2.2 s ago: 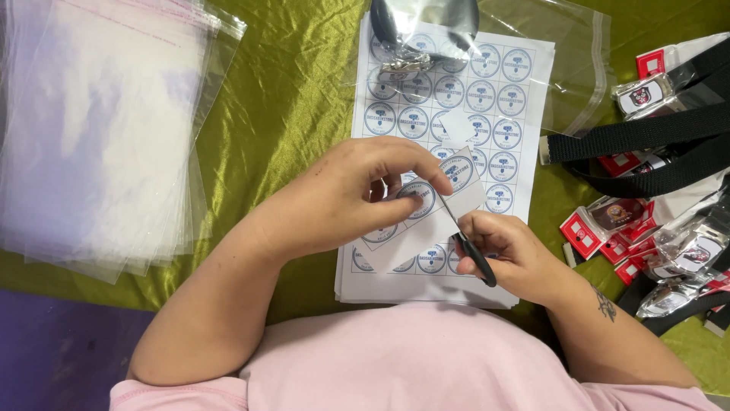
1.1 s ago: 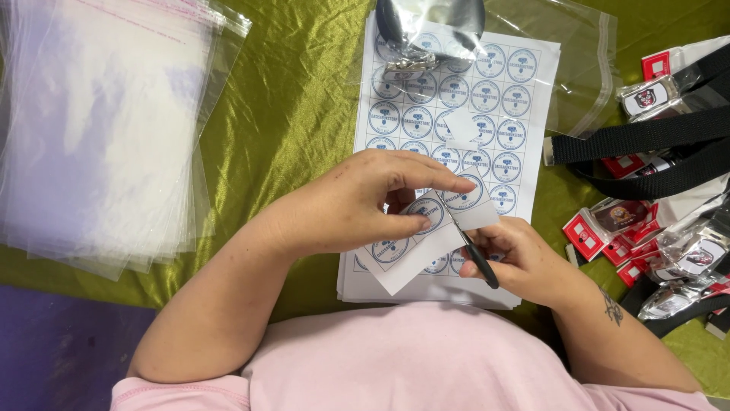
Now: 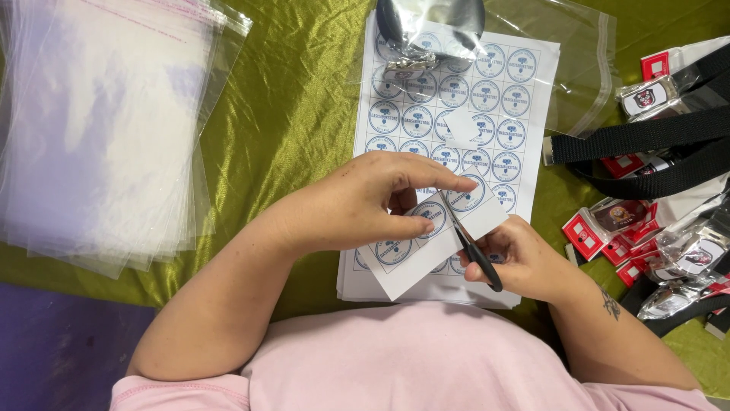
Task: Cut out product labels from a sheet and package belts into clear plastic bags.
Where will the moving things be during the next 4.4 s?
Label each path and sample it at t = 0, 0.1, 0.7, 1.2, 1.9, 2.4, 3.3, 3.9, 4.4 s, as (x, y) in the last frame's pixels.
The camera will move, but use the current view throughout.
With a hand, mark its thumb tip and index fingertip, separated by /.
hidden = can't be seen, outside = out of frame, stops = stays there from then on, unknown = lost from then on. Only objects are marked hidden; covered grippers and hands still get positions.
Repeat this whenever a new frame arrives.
black-handled scissors: (465, 239) (465, 239) (464, 233) (465, 226) (498, 207) (483, 217) stops
paper strip of round blue labels: (412, 247) (411, 247) (412, 246) (426, 233) stops
single round blue label: (464, 192) (464, 192) (464, 189) (472, 146) (452, 154) (455, 168) (456, 173) (454, 169) (452, 167)
left hand: (432, 225)/(475, 190) (431, 223)/(475, 191) (430, 222)/(475, 187) (434, 190)/(475, 140) (456, 152)/(445, 140) (458, 169)/(434, 119) (461, 172)/(439, 122) (457, 170)/(435, 119) (457, 167)/(432, 115)
right hand: (463, 272)/(464, 266) (461, 272)/(466, 268) (456, 264)/(476, 267) (463, 255)/(489, 247) (486, 243)/(483, 230) (493, 258)/(468, 239) (488, 257)/(469, 240) (482, 246)/(475, 244) (487, 259)/(472, 244)

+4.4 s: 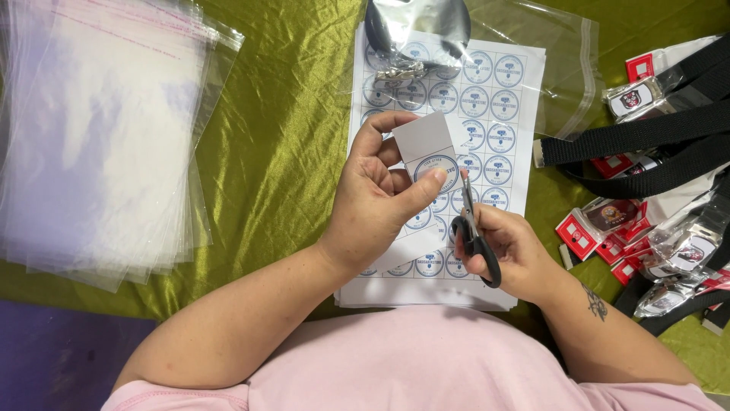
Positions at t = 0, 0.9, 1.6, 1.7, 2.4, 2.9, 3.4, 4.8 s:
black-handled scissors: (470, 221) (468, 219) (484, 210) (494, 207) (466, 226) (469, 224) stops
single round blue label: (436, 174) (435, 172) (434, 175) (425, 169) (419, 172) (432, 170) (427, 164) (436, 176)
left hand: (439, 174)/(415, 124) (441, 174)/(417, 122) (441, 173)/(422, 156) (440, 168)/(426, 165) (439, 171)/(424, 172) (445, 175)/(453, 162) (440, 169)/(442, 156) (448, 182)/(427, 193)
right hand: (474, 264)/(461, 248) (468, 257)/(466, 249) (481, 249)/(470, 235) (489, 244)/(475, 223) (468, 269)/(461, 248) (474, 269)/(458, 249) (472, 266)/(454, 241) (471, 265)/(447, 230)

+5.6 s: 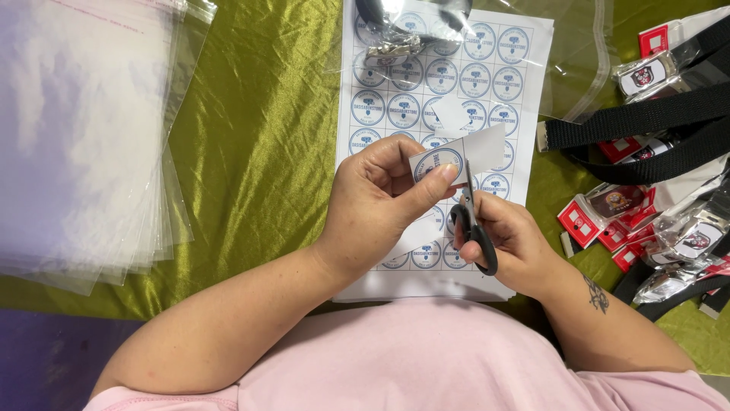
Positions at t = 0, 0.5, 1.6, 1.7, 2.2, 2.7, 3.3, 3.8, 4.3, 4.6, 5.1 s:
black-handled scissors: (470, 209) (465, 212) (468, 212) (468, 209) (473, 169) (463, 158) stops
single round blue label: (439, 164) (428, 170) (436, 183) (435, 180) (435, 137) (684, 74) (523, 42) (446, 43) (400, 52) (399, 53) (388, 33)
small blank paper offcut: (486, 148) (475, 153) (485, 173) (486, 173) (438, 163) (394, 153) stops
clear plastic bag with coiled black belt: (454, 32) (454, 32) (454, 32) (454, 32) (454, 32) (454, 32) (458, 2) (442, 8) stops
left hand: (453, 173)/(427, 180) (447, 165)/(431, 164) (455, 181)/(443, 181) (454, 178)/(445, 178) (459, 154)/(459, 143) (432, 72)/(412, 3) (361, 73)/(360, 0) (363, 76)/(357, 10) (364, 79)/(358, 12) (367, 79)/(361, 16) (368, 78)/(365, 14)
right hand: (466, 248)/(463, 239) (459, 249)/(471, 238) (464, 247)/(461, 240) (463, 242)/(464, 240) (486, 195)/(498, 155) (712, 71)/(715, 82) (540, 39)/(540, 38) (474, 52)/(468, 49) (426, 62)/(424, 52) (424, 63)/(427, 50) (415, 35)/(412, 45)

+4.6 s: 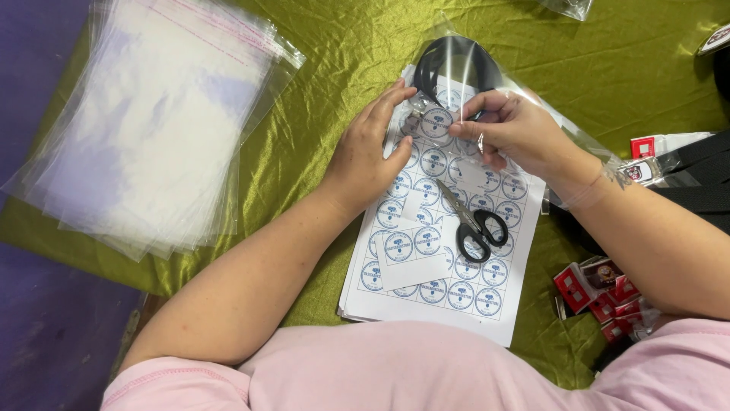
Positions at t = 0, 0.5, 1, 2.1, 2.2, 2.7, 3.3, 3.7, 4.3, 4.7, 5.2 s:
single round blue label: (436, 123) (431, 107) (430, 105) (431, 121) (444, 135) (463, 137) hidden hidden hidden hidden hidden
clear plastic bag with coiled black belt: (479, 100) (480, 103) (482, 104) (498, 102) (491, 88) (492, 85) (505, 86) (497, 71) (490, 70) (481, 65) (482, 63)
left hand: (406, 138)/(413, 91) (408, 138)/(416, 91) (408, 138)/(417, 90) (420, 145)/(431, 117) (446, 163)/(441, 137) (421, 88)/(404, 48) (413, 84)/(413, 79) (407, 72)/(406, 70) (404, 68)/(398, 60) (388, 57)/(385, 60) (386, 55)/(376, 63)
right hand: (455, 135)/(459, 125) (453, 113)/(448, 120) (454, 107)/(450, 93) (621, 129)/(603, 104) (709, 116)/outside (541, 95)/(539, 99) (554, 93)/(556, 88) (526, 100)/(537, 88) (527, 89)/(543, 76) (534, 85)/(541, 79) (539, 81)/(579, 67)

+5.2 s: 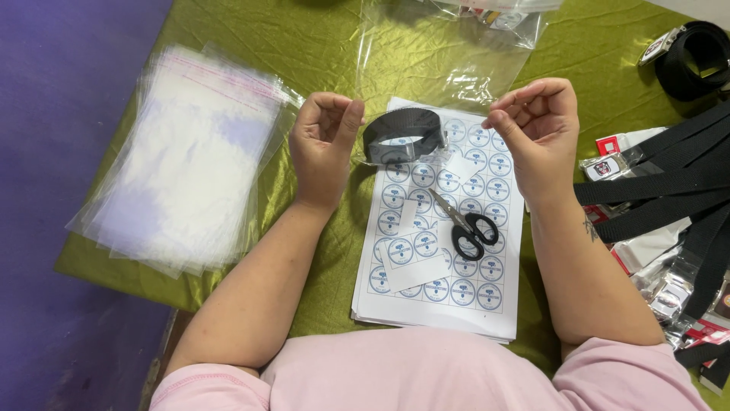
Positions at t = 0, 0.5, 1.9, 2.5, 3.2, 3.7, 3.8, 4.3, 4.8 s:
single round blue label: hidden hidden (420, 151) (412, 167) outside outside stops
clear plastic bag with coiled black belt: (431, 100) (426, 103) (416, 110) (427, 132) outside outside outside outside outside
left hand: (359, 102)/(353, 108) (363, 108)/(365, 96) (362, 107)/(380, 97) (390, 121)/(389, 114) (363, 103)/(366, 95) (358, 105)/(360, 100) (359, 104)/(360, 100) (360, 105)/(364, 102) (364, 106)/(368, 104)
right hand: (490, 109)/(521, 94) (483, 120)/(483, 98) (507, 109)/(488, 120) (446, 149)/(441, 126) outside outside outside outside outside

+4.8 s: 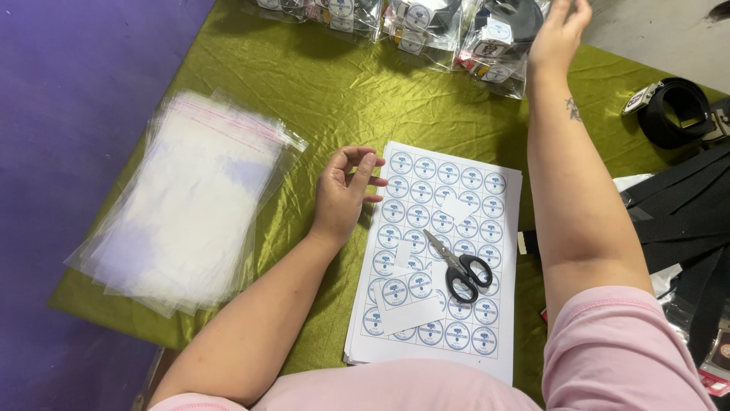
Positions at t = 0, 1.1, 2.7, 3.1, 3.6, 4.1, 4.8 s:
black belt with yellow buckle: hidden hidden hidden hidden (707, 276) outside (585, 301)
black belt with metal tip: hidden (659, 238) (698, 243) stops
left hand: (370, 157)/(373, 155) (411, 176)/(410, 172) (435, 210)/(436, 194) (430, 207)/(432, 196) (429, 207)/(431, 196) (428, 207)/(430, 196) (500, 331)/(511, 259)
right hand: outside (668, 246)/(658, 219) outside (689, 243)/(705, 260) (698, 243)/(708, 260) outside (611, 285)/(605, 274)

